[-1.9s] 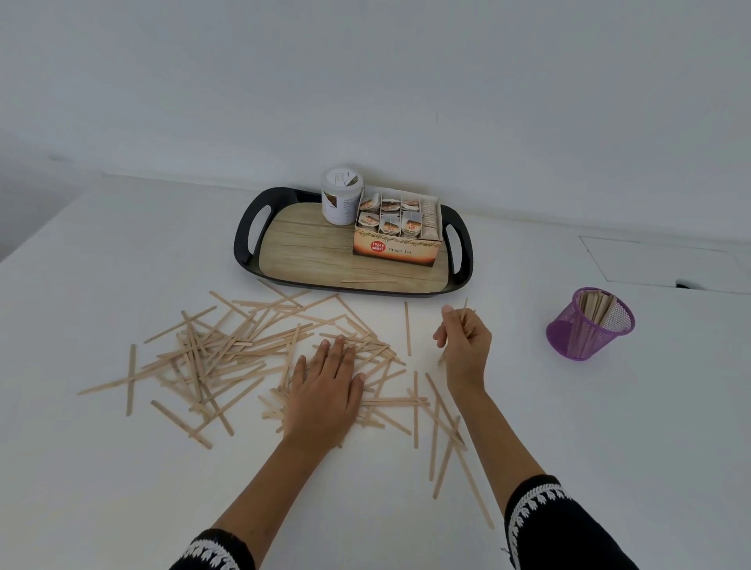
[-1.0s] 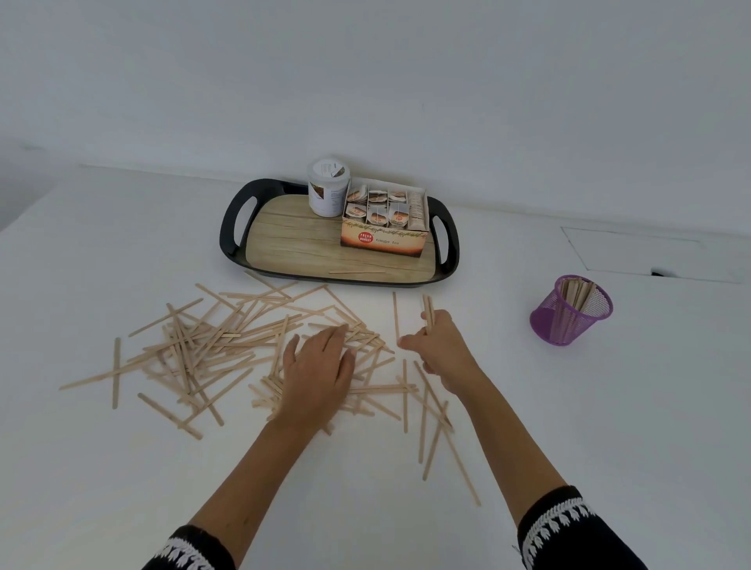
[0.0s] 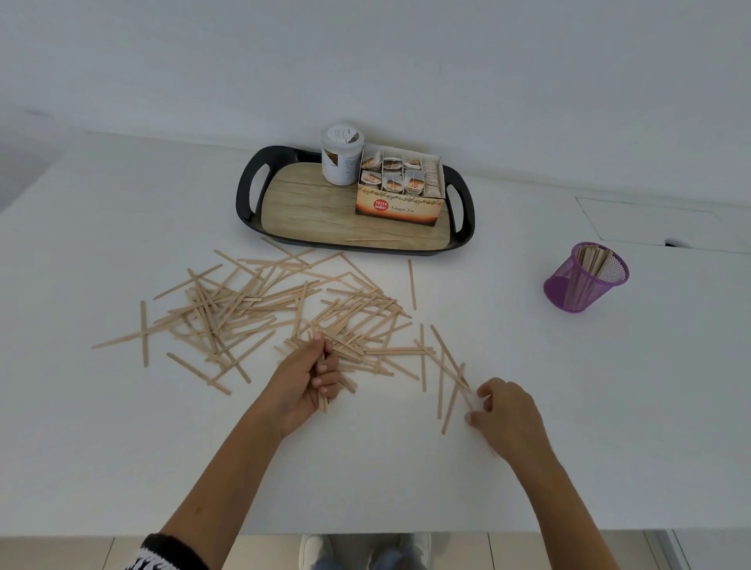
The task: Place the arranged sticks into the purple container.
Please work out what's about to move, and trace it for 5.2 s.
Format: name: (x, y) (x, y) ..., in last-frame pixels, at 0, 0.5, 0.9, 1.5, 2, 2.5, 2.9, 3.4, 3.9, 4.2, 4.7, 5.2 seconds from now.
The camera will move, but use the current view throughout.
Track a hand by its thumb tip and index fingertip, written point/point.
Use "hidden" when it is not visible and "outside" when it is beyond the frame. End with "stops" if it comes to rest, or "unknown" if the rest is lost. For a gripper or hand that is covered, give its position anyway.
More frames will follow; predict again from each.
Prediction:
bundle of wooden sticks: (320, 374) (325, 375) (327, 374) (326, 377) (328, 374) (353, 382) (355, 381) (358, 381) (357, 374) (354, 373) (352, 375) (348, 375)
left hand: (321, 334)/(328, 352) (325, 334)/(332, 354) (326, 333)/(333, 353) (323, 335)/(332, 353) (326, 334)/(337, 351) (353, 341)/(363, 357) (352, 341)/(367, 356) (353, 344)/(376, 353) (340, 336)/(377, 345) (353, 350)/(369, 348) (357, 351)/(368, 349) (349, 348)/(365, 348)
right hand: (467, 410)/(478, 395) (442, 354)/(426, 350) (464, 356)/(452, 351) (447, 356)/(443, 348) (461, 356)/(462, 349) (465, 361)/(469, 362) (462, 365)/(458, 364) (446, 375)/(452, 378) (365, 368)/(368, 371) (405, 327)/(395, 323) (385, 357)/(396, 343) (398, 358)/(382, 336)

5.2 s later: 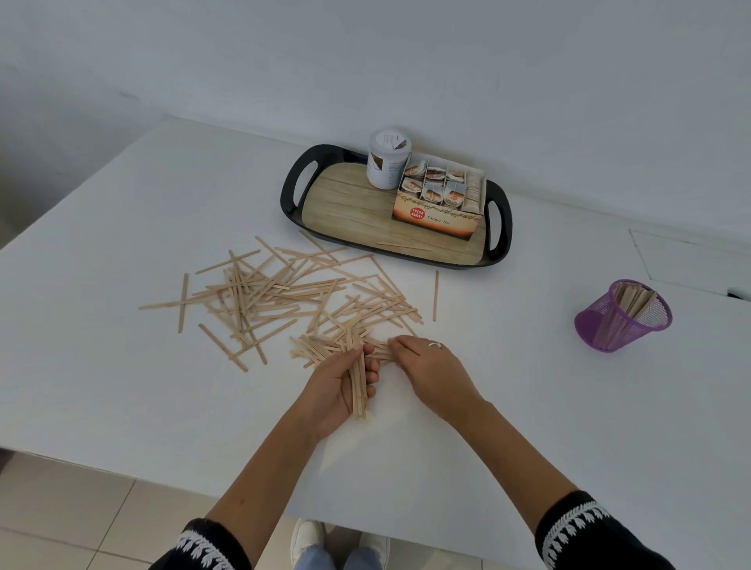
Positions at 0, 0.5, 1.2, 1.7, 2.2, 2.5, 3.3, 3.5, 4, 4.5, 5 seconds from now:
bundle of wooden sticks: (357, 374) (357, 375) (361, 372) (359, 371) (359, 373) (362, 370) (335, 342) stops
left hand: (362, 348)/(377, 351) (361, 349)/(375, 352) (356, 337)/(387, 347) (364, 349)/(379, 349) (364, 349)/(371, 351) (346, 332)/(383, 343) (344, 319)/(350, 324) stops
right hand: (409, 366)/(396, 342) (429, 356)/(417, 351) (379, 377)/(376, 366) (379, 334)/(382, 350) (395, 298)/(393, 301) (375, 337)/(368, 338) (381, 301)/(395, 284) (386, 309)/(380, 301) (429, 323)/(423, 320) (446, 337)/(444, 338) (450, 349)/(446, 347)

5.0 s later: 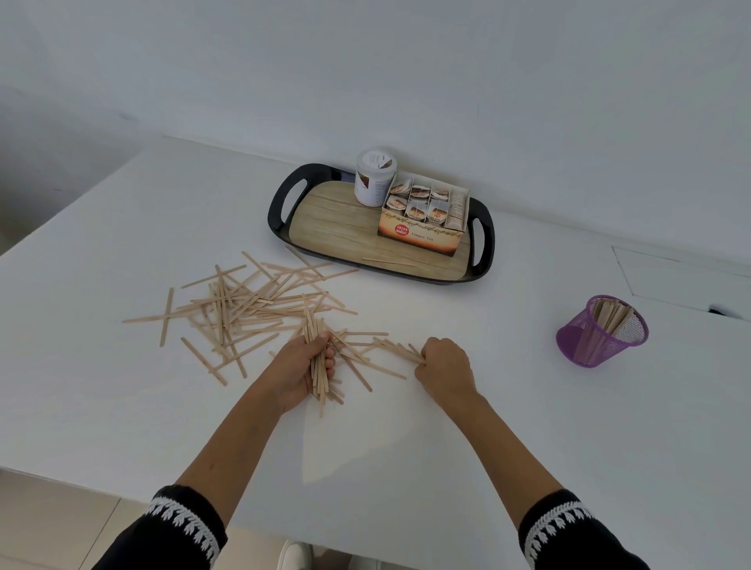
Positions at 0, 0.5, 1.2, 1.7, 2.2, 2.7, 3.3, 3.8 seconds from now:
bundle of wooden sticks: (317, 360) (317, 360) (354, 364) (378, 359) (370, 356) (400, 351) (454, 325) (451, 315)
left hand: (327, 335)/(332, 340) (328, 334)/(333, 340) (358, 329)/(373, 342) (378, 322)/(399, 332) (395, 326)/(389, 336) (405, 358)/(382, 324) (417, 337)/(405, 343) (384, 341)/(412, 340)
right hand: (430, 364)/(427, 361) (431, 362)/(427, 364) (392, 348)/(393, 342) (383, 344)/(388, 352) (413, 328)/(407, 333) (390, 331)/(374, 345) (467, 296)/(457, 306) (422, 292)/(422, 322)

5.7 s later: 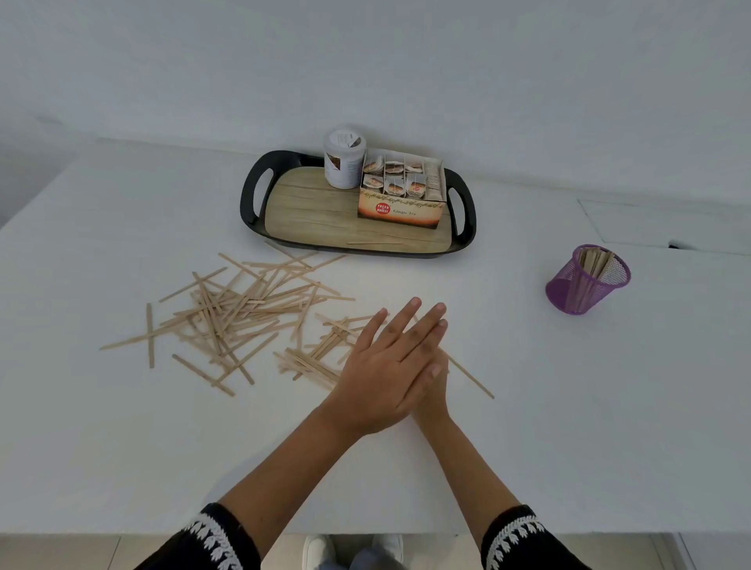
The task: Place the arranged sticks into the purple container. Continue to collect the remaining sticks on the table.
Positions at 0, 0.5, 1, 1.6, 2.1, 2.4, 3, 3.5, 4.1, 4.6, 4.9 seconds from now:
bundle of wooden sticks: hidden (426, 346) (459, 357) (543, 333) (590, 326) (646, 251) (592, 267) stops
left hand: (430, 359)/(441, 319) (387, 336)/(387, 303) (465, 341)/(469, 369) (546, 312)/(540, 361) (577, 297)/(576, 340) (537, 317)/(520, 307) (533, 326)/(513, 304) (532, 326)/(512, 304) (510, 333)/(509, 309) (337, 333)/(327, 310) (320, 345)/(308, 313)
right hand: (408, 351)/(412, 335) (411, 324)/(405, 357) (453, 309)/(416, 321) (548, 303)/(525, 296) (616, 316)/(610, 307) (673, 242)/(668, 234) (605, 266)/(585, 269) (615, 251)/(595, 250) (598, 296)/(589, 288) (437, 373)/(447, 354) (426, 352)/(433, 360)

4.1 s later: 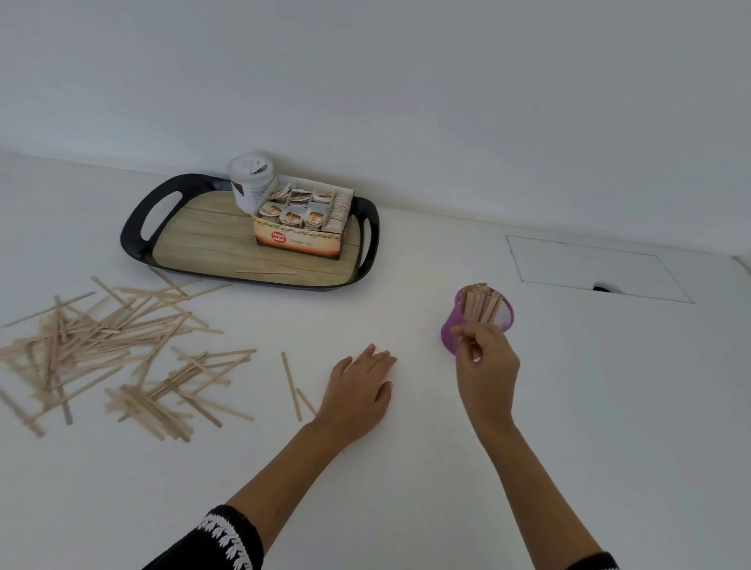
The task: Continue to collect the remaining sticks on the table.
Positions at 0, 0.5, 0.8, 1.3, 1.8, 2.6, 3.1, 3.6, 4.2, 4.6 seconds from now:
bundle of wooden sticks: (158, 409) (158, 409) (158, 409) (154, 406) (209, 374) (226, 354) (261, 357) (269, 356) (272, 358) (256, 337)
left hand: (380, 378)/(388, 351) (172, 372)/(182, 343) (142, 385)/(158, 347) (141, 434)/(162, 349) (201, 387)/(201, 353) (230, 351)/(224, 339) (245, 343)/(247, 342) (267, 360)/(263, 345) (248, 365)/(253, 362) (260, 328)/(263, 334)
right hand: (463, 344)/(452, 335) (285, 420)/(308, 398) (280, 396)/(286, 405) (257, 367)/(244, 359) (247, 367)/(240, 356) (252, 392)/(257, 387) (258, 389)/(264, 372) (324, 394)/(316, 383) stops

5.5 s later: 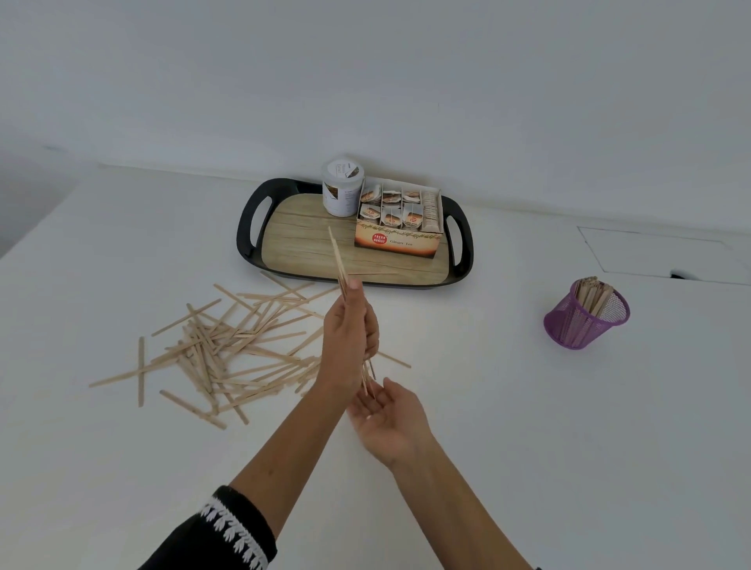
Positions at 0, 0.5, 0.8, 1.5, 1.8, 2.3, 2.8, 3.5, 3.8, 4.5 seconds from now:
bundle of wooden sticks: (353, 314) (362, 359) (325, 352) (241, 384) (243, 384) (246, 383) (244, 382) (288, 364) (273, 357) (217, 359)
left hand: (358, 278)/(361, 323) (370, 307)/(379, 329) (321, 310)/(333, 327) (259, 343)/(260, 354) (262, 348)/(263, 358) (263, 351)/(265, 360) (261, 348)/(263, 358) (298, 320)/(311, 335) (278, 323)/(284, 324) (237, 330)/(234, 333)
right hand: (377, 381)/(357, 376) (376, 364)/(349, 354) (373, 358)/(359, 358) (377, 349)/(370, 344) (325, 377)/(312, 344) (358, 379)/(348, 366) (358, 359)/(356, 356) (293, 361)/(290, 368) (294, 338)/(293, 344) (348, 359)/(342, 359)

